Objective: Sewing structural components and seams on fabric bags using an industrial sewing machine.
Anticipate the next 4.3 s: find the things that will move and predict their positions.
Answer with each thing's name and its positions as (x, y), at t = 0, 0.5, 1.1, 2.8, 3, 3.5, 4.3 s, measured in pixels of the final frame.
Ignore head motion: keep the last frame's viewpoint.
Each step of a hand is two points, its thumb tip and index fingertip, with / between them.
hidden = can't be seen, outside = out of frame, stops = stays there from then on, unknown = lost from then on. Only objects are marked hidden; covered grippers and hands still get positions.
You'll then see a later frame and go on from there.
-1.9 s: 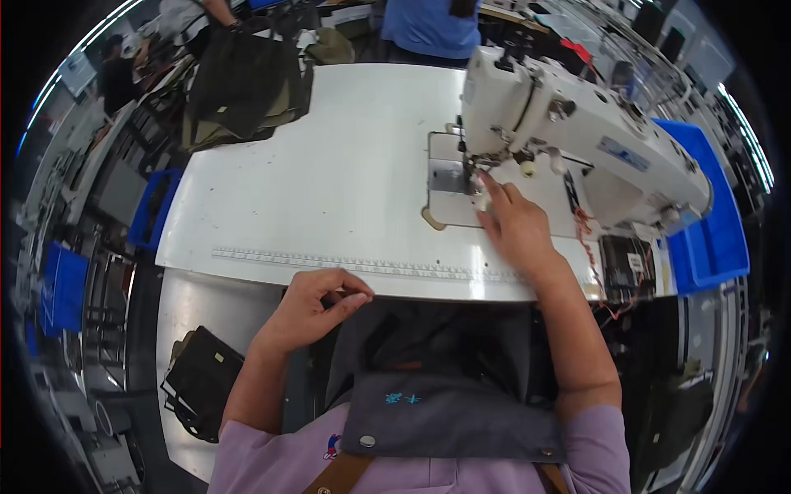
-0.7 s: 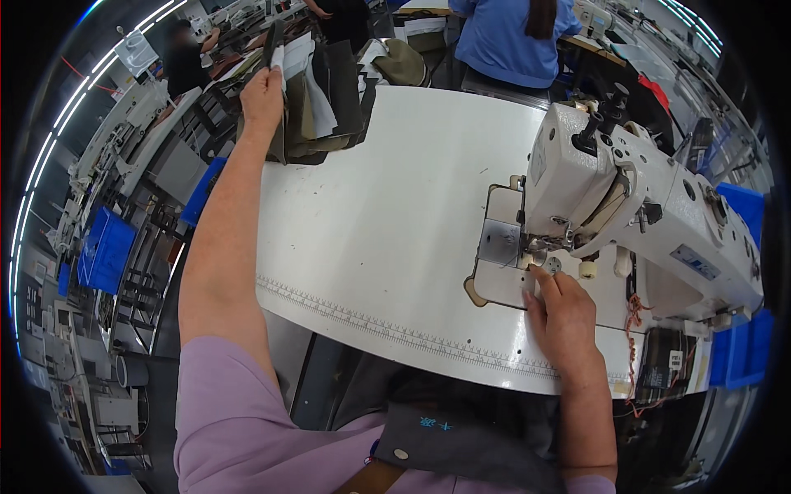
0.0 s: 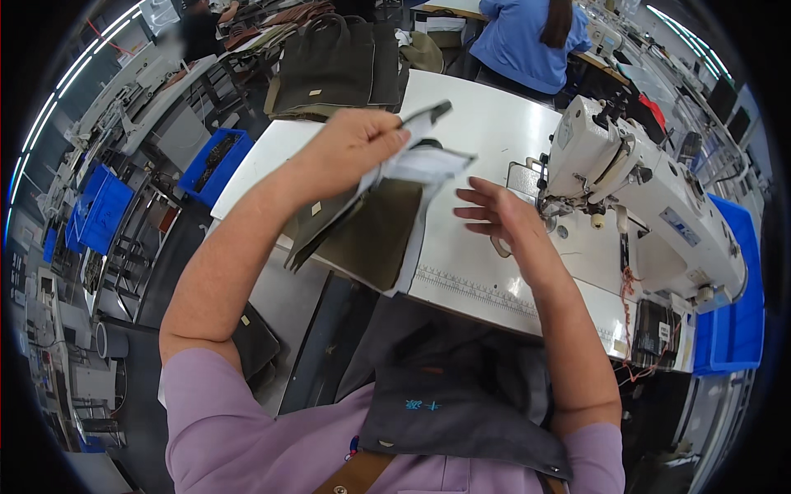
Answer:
dark olive fabric bag with handles: (383, 228) (394, 247) (462, 286) (447, 252) (419, 260) (452, 265) (449, 257)
dark olive fabric bag with handles: (324, 222) (266, 154) (345, 106) stops
black thread snips on an orange cord: (624, 249) (624, 249) (624, 249) (624, 249) (624, 249) (625, 246) (577, 244)
left hand: (407, 137)/(379, 155) (212, 79)/(224, 92) (435, 114)/(411, 111) (446, 328)/(480, 290) (458, 315)/(480, 278) (524, 262)/(521, 248) (517, 251)/(511, 245)
right hand: (494, 191)/(473, 184) (452, 237)/(448, 242) (523, 292)/(511, 278) (550, 323)/(544, 309) (551, 323)/(543, 312) (607, 253)/(619, 237) (590, 253)/(584, 238)

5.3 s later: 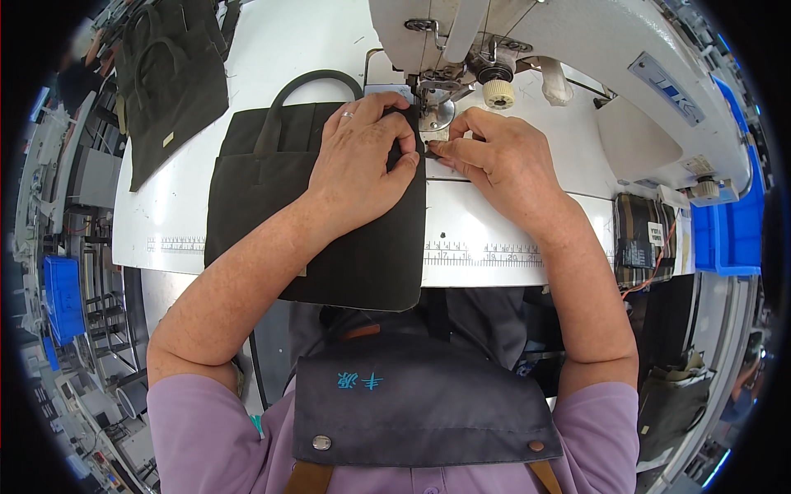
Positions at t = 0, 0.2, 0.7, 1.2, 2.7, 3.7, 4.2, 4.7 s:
dark olive fabric bag with handles: (316, 206) (316, 208) (316, 207) (316, 207) (321, 160) (321, 160) (320, 155) (318, 150)
black thread snips on an orange cord: (439, 154) (435, 152) (435, 152) (434, 152) (444, 146) (446, 142) (456, 133) (540, 87)
left hand: (405, 157)/(397, 150) (405, 154)/(401, 141) (405, 152)/(403, 139) (403, 188)/(409, 153) (406, 137)/(412, 108) (407, 136)/(412, 105) stops
right hand: (445, 160)/(450, 153) (448, 158)/(450, 149) (445, 157)/(444, 147) (444, 156)/(440, 145) (449, 150)/(433, 118) (456, 149)/(436, 115) (457, 137)/(446, 109) (512, 66)/(491, 81)

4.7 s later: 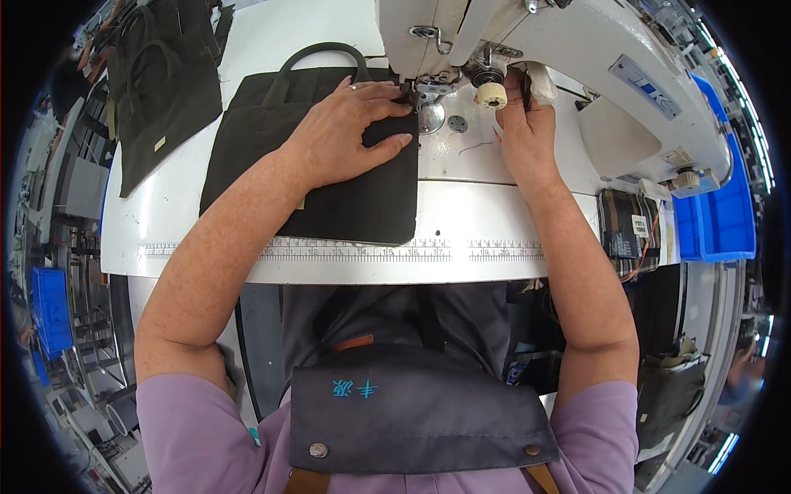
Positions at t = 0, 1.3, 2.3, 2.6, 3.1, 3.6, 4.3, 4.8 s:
black thread snips on an orange cord: (526, 90) (500, 112) (448, 127) (425, 138) (419, 142) stops
left hand: (398, 136)/(401, 106) (394, 147)/(400, 114) (410, 162)/(383, 149) (383, 144)/(377, 148) (377, 147)/(375, 149) (407, 189)/(410, 137) (346, 233)/(403, 169) (353, 200)/(401, 156)
right hand: (499, 71)/(478, 86) (471, 91)/(456, 101) (446, 134)/(447, 119) (438, 144)/(437, 134) (437, 151)/(441, 148) stops

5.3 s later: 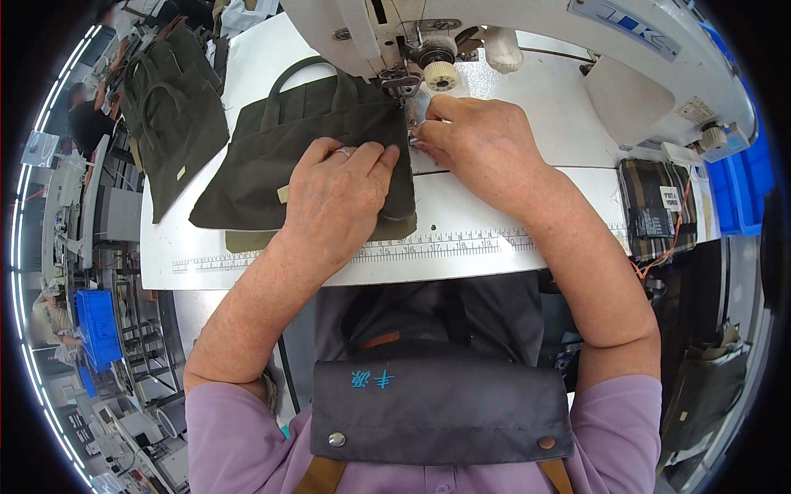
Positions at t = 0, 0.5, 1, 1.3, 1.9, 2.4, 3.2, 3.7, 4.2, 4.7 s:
dark olive fabric bag with handles: (315, 156) (315, 157) (314, 159) (314, 161) (314, 152) (316, 139) (312, 133) stops
black thread snips on an orange cord: (417, 140) (416, 141) (421, 140) (448, 173) (443, 168) (448, 155) (449, 145) (455, 162) (458, 185) (457, 183)
left hand: (359, 185)/(394, 144) (352, 187)/(397, 139) (387, 202)/(401, 146) (399, 213)/(399, 146) (396, 198)/(403, 135) (403, 183)/(402, 119) (388, 171)/(403, 114) (379, 167)/(402, 117) (364, 161)/(386, 146) (391, 189)/(397, 173)
right hand: (424, 143)/(440, 137) (428, 144)/(440, 138) (433, 147)/(443, 140) (443, 167)/(429, 142) (447, 165)/(423, 133) (455, 156)/(427, 118) (454, 147)/(439, 113) (453, 155)/(435, 138) (447, 183)/(427, 164) (446, 185)/(428, 171)

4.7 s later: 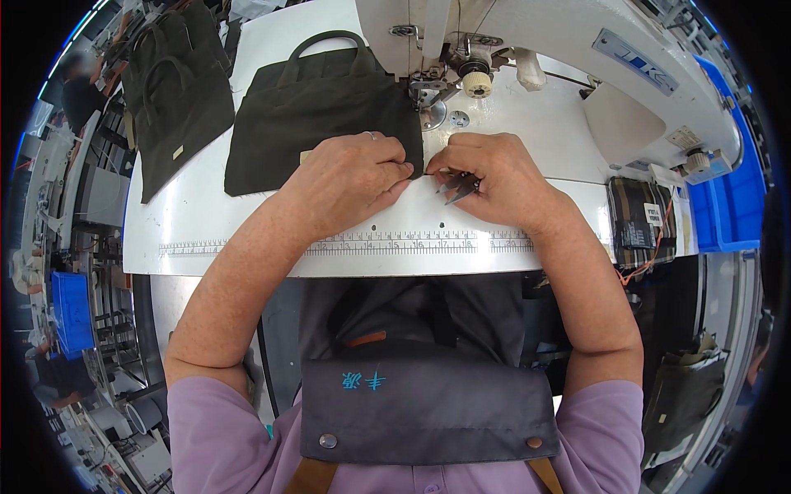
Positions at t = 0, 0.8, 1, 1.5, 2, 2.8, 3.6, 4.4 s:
black thread snips on an orange cord: (460, 186) (454, 165) (452, 162) (456, 153) (453, 161) (448, 175) (453, 180) (463, 173)
left hand: (396, 187)/(404, 173) (390, 166)/(392, 156) (394, 170)/(392, 155) (387, 164)/(386, 152) (390, 175)/(394, 164) (386, 168)/(395, 166) (383, 166)/(395, 162) (396, 173)/(388, 173)
right hand: (449, 188)/(434, 173) (430, 165)/(421, 148) (435, 162)/(421, 147) (443, 151)/(419, 138) unknown

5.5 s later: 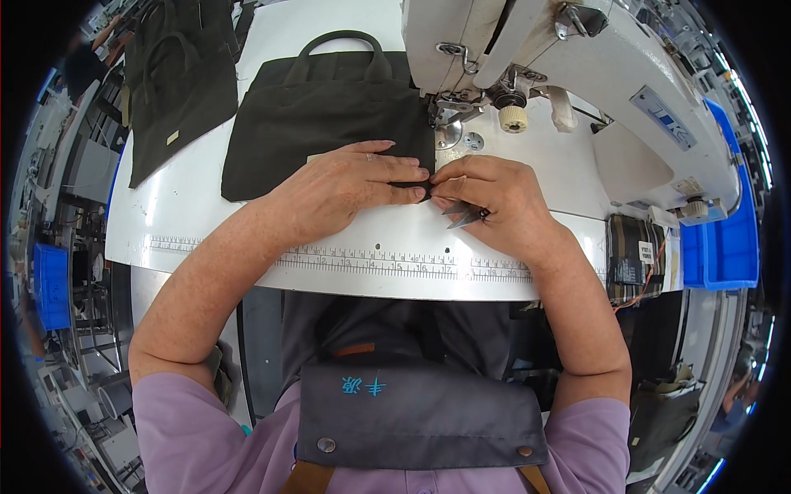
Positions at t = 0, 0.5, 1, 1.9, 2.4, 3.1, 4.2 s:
dark olive fabric bag with handles: (331, 123) (332, 97) (330, 86) (306, 205) (316, 205) (334, 210) (340, 216)
black thread snips on an orange cord: (467, 214) (459, 171) (465, 165) (455, 168) (461, 169) (516, 138) (550, 160)
left hand: (378, 197)/(422, 194) (373, 147)/(422, 151) (376, 122)/(423, 125) (401, 174)/(420, 143) (407, 182)/(428, 140) (431, 175)/(431, 132) (385, 311)/(399, 291)
right hand: (452, 209)/(440, 194) (454, 180)/(440, 153) (455, 171)/(450, 137) (455, 176)/(439, 135) (458, 175)/(444, 139) (501, 141)/(509, 124) (401, 324)/(395, 318)

